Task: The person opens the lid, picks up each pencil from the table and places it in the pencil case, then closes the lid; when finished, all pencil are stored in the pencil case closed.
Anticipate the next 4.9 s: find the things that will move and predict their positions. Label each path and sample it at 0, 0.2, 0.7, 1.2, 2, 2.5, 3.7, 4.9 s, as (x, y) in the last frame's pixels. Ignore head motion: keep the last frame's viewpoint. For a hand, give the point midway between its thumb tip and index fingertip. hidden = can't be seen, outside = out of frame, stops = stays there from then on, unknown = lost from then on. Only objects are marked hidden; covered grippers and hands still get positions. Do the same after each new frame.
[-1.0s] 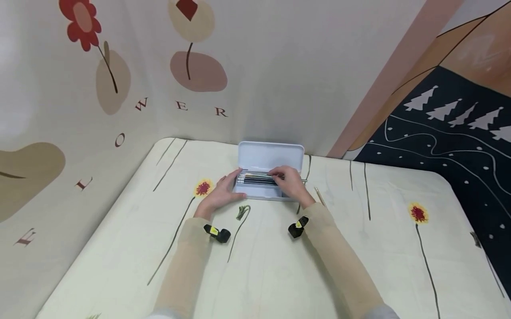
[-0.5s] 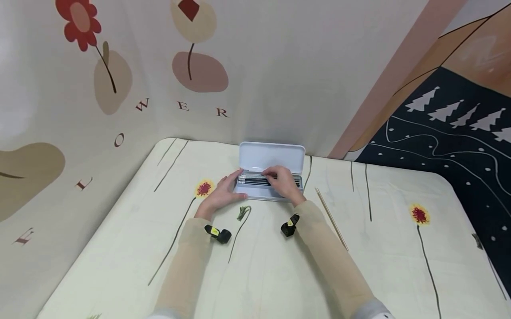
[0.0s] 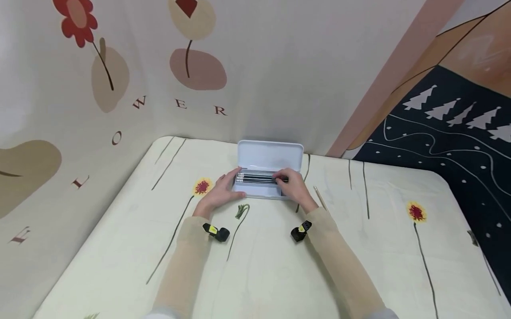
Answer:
yellow pencil: (321, 198) (321, 198) (321, 198) (321, 198) (321, 198) (327, 215) (320, 198) (292, 184)
right hand: (268, 179) (275, 180) (289, 186) (304, 194) (322, 206) (321, 212) (325, 205) (295, 188)

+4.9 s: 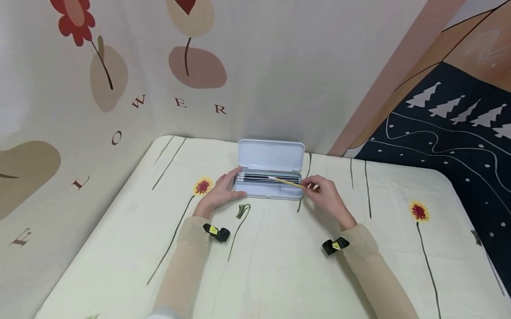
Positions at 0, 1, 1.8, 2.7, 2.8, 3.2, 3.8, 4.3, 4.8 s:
light blue pencil case: (270, 172) (270, 172) (270, 172) (270, 172) (270, 172) (270, 172) (270, 174) (270, 178) (270, 183)
yellow pencil: (293, 184) (268, 177) (268, 178) (269, 178) (269, 178) (269, 178) (269, 178) (269, 178) hidden
right hand: (296, 187) (266, 177) (270, 172) (291, 150) (291, 151) (293, 153) (296, 160) (298, 168) (295, 182)

